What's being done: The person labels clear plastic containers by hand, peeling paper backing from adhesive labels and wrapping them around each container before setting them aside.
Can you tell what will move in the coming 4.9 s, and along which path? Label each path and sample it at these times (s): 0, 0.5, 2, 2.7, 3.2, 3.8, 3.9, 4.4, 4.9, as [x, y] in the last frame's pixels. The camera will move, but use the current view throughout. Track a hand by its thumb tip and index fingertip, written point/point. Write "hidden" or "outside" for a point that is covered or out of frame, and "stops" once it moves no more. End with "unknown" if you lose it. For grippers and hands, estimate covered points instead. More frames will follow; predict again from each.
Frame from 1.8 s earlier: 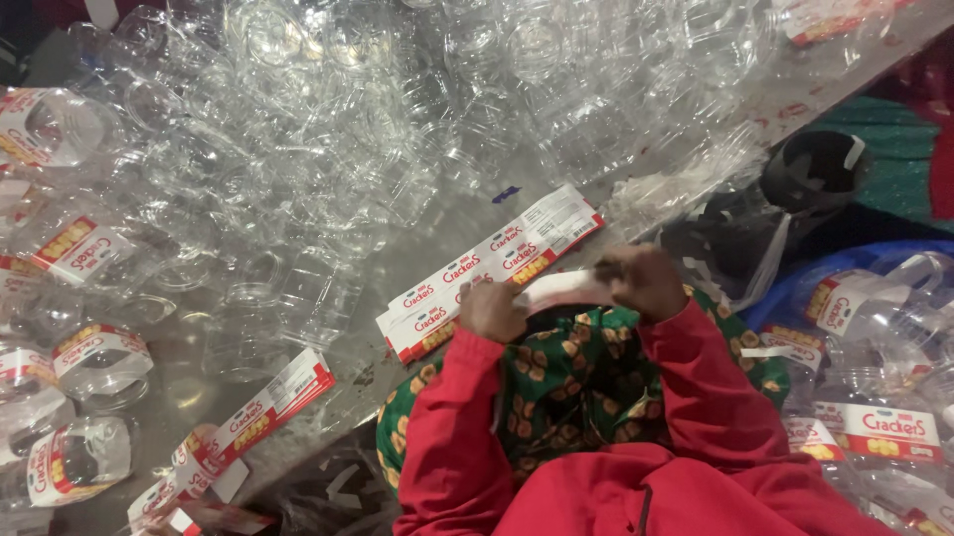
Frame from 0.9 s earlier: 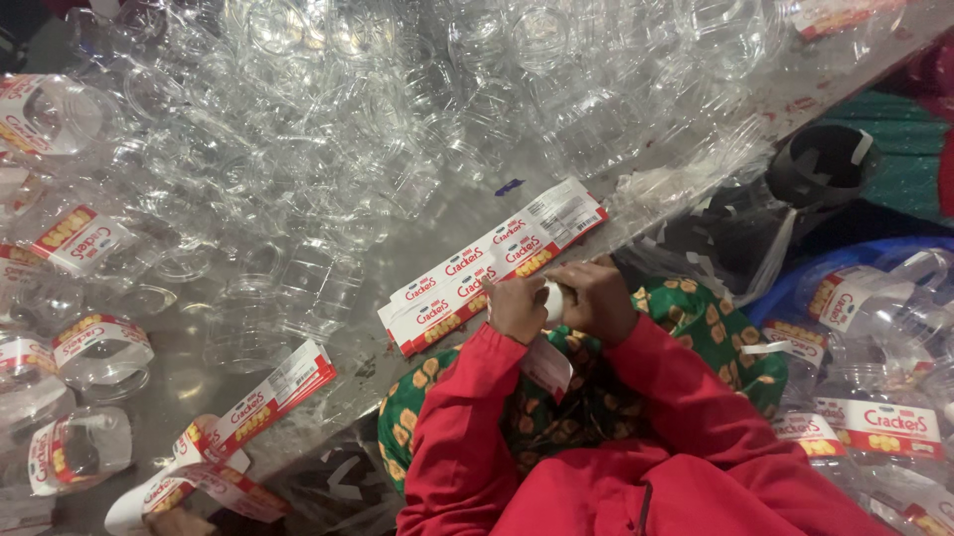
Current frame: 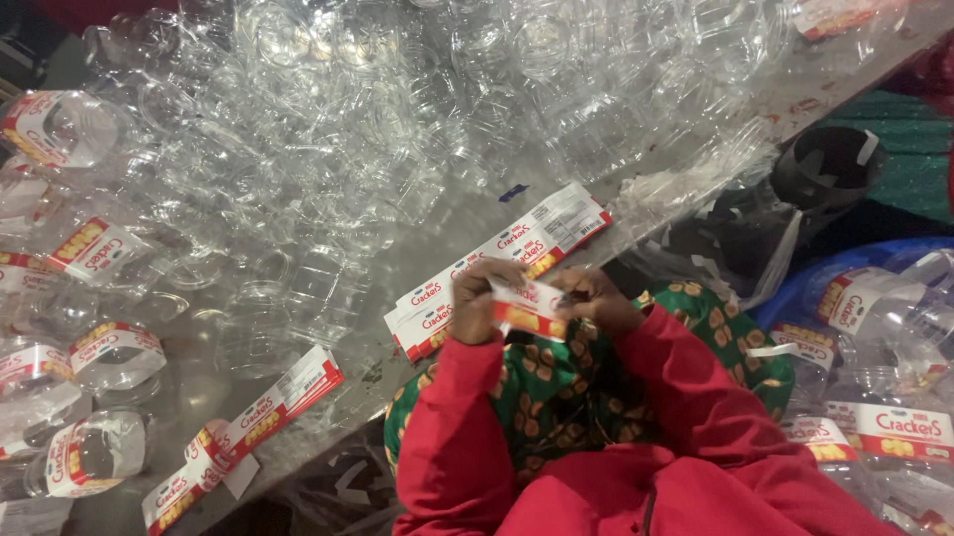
red and white Crackers label: [529, 308] [640, 304] [544, 260] [547, 241] [529, 229] [520, 245] [517, 244] [565, 229] [591, 242]
clear plastic container: [324, 289] hidden [544, 267] [559, 249] [537, 236] [507, 243] [504, 242] [553, 243] [573, 254]
left hand: [496, 287]/[501, 276] [361, 283]/[302, 288] [508, 250]/[510, 258] [509, 257]/[511, 248] [488, 256]/[483, 258] [462, 253]/[460, 263] [457, 251]/[457, 263] [535, 273]/[524, 276] [557, 285]/[550, 288]
right hand: [560, 308]/[546, 285] [656, 254]/[643, 238] [582, 261]/[579, 236] [553, 266]/[548, 240] [598, 260]/[597, 230] [578, 283]/[585, 280] [573, 288]/[582, 287] [571, 288]/[590, 280] [614, 258]/[631, 253]

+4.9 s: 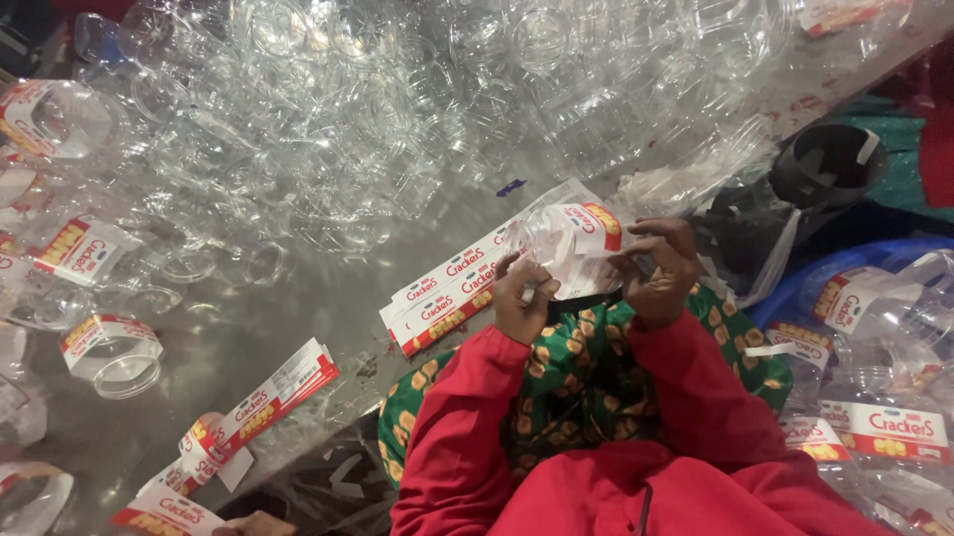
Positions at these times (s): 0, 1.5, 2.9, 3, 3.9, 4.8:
red and white Crackers label: [477, 290] [511, 270] [502, 265] [502, 265] [502, 265] [515, 244]
left hand: [553, 280]/[546, 284] [511, 270]/[504, 244] [536, 257]/[536, 238] [543, 286]/[554, 250] [448, 260]/[438, 240] [592, 245]/[579, 201]
right hand: [609, 254]/[627, 249] [561, 266]/[559, 236] [557, 251]/[538, 232] [554, 253]/[541, 234] [558, 247]/[540, 229] [601, 220]/[596, 212]

